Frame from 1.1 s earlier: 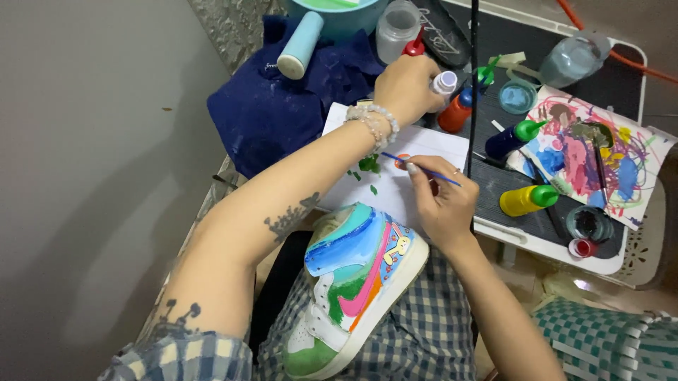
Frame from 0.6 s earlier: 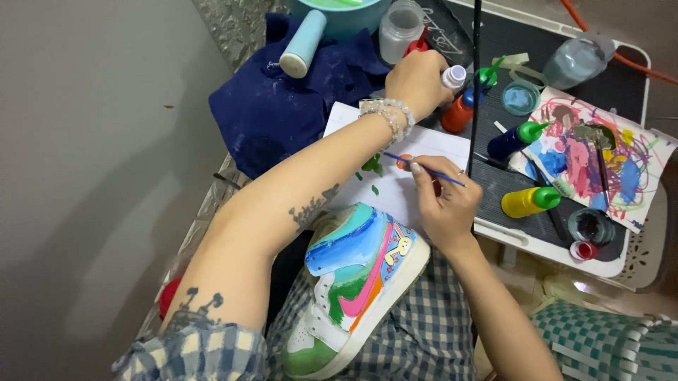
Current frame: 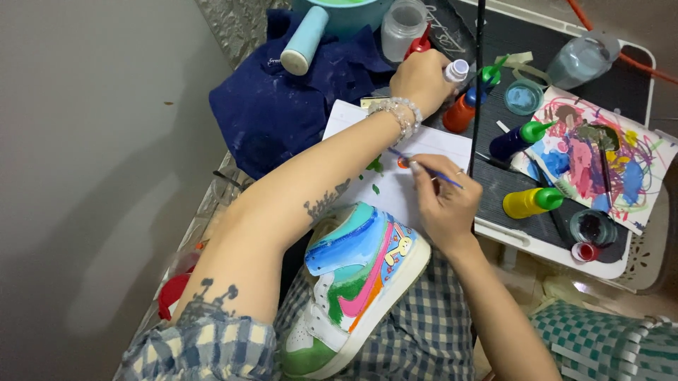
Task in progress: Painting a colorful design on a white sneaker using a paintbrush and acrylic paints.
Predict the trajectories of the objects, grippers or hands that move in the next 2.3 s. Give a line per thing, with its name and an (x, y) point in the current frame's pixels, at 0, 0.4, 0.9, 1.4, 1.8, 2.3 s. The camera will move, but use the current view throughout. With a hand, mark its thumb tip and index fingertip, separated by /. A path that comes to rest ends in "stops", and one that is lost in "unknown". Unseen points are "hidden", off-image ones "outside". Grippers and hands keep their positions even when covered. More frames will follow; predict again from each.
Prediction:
blue paintbrush: (426, 168) (431, 168) (427, 167) outside outside outside
left hand: (454, 83)/(447, 89) (454, 82)/(445, 86) (381, 124)/(379, 108) (302, 259)/(313, 269) (306, 283)/(327, 286) (308, 289)/(325, 299)
right hand: (418, 163)/(412, 161) (423, 164)/(415, 163) (418, 160)/(411, 163) outside outside/(666, 46) outside

